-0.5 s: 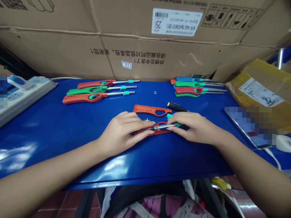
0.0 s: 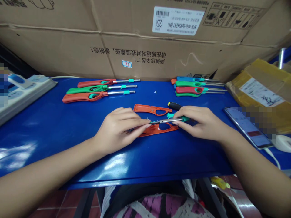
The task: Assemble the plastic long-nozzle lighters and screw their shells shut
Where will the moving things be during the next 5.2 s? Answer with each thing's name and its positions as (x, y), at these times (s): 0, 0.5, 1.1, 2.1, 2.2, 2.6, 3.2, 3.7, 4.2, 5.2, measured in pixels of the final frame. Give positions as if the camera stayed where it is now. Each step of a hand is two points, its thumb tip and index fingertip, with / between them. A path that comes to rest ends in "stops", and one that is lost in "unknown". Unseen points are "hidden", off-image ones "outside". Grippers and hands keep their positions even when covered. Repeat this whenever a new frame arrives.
metal nozzle tube with teal collar: (176, 120) (176, 120) (172, 124) (166, 127) (166, 127) (165, 129) (169, 123) (165, 129) (176, 124) (183, 124)
orange lighter shell half: (154, 130) (154, 130) (154, 130) (154, 130) (154, 130) (154, 130) (154, 130) (154, 130) (153, 130) (146, 126)
left hand: (148, 127)/(151, 125) (146, 127)/(152, 123) (152, 133)/(155, 125) (151, 130)/(155, 127) (151, 131)/(155, 127) (152, 133)/(156, 130) (149, 128)/(152, 125) (151, 132)/(156, 130) (153, 137)/(157, 118) (138, 130)/(143, 124)
right hand: (176, 123)/(174, 123) (176, 123)/(174, 123) (170, 127)/(167, 126) (170, 128)/(166, 129) (170, 129)/(166, 131) (168, 130)/(165, 132) (172, 127)/(169, 125) (168, 132)/(165, 132) (174, 127)/(175, 126) (179, 126)/(176, 125)

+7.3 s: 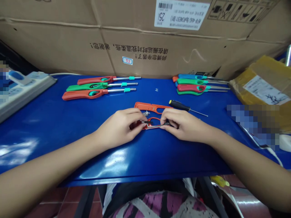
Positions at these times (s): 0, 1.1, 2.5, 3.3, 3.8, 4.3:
teal plastic trigger: hidden hidden (174, 114) (158, 123) (154, 123) (153, 123)
right hand: (162, 128)/(164, 127) (163, 129)/(163, 131) (179, 116)/(177, 113) (167, 125)/(167, 127) (163, 126)/(162, 129) (163, 125)/(163, 129)

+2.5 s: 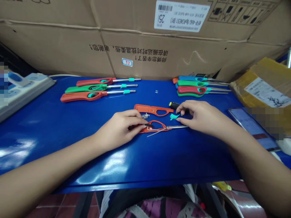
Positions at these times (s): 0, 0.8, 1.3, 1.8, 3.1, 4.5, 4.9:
teal plastic trigger: (174, 116) (159, 127) (154, 126) stops
left hand: (144, 126)/(149, 125) (145, 127)/(149, 126) (145, 126)/(149, 124) (144, 126)/(150, 125) (143, 126)/(149, 126) (144, 131)/(154, 122) (146, 133)/(155, 123)
right hand: (179, 118)/(177, 115) (168, 128)/(168, 130) (163, 129)/(162, 132) (163, 128)/(163, 132) (163, 130)/(161, 134) (161, 128)/(159, 131) (160, 127)/(160, 130)

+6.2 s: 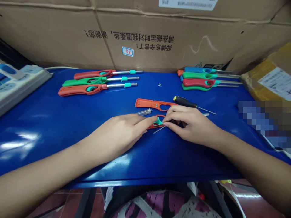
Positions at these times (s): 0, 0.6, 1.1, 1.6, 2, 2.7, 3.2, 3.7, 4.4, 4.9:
metal nozzle tube with teal collar: (186, 119) (186, 119) (188, 118) (191, 118) (192, 118) stops
teal plastic trigger: (158, 122) (159, 121) (160, 122) (160, 122) (163, 121) (163, 118) stops
clear gas reservoir with valve: (143, 112) (143, 112) (148, 110) (141, 114) (149, 122) stops
left hand: (145, 132)/(158, 122) (146, 134)/(160, 126) (150, 126)/(155, 118) (144, 115)/(140, 114) (152, 124)/(154, 122) (151, 124)/(154, 123) (151, 126)/(154, 123) (152, 126)/(156, 122) (150, 123)/(154, 121) (151, 124)/(154, 121)
right hand: (166, 122)/(164, 125) (169, 128)/(165, 126) (169, 123)/(167, 123) (167, 124)/(163, 122) (170, 120)/(168, 121) (168, 121)/(165, 121) (168, 122)/(165, 122) (168, 122)/(164, 124) (169, 122)/(168, 123) (169, 122)/(168, 124)

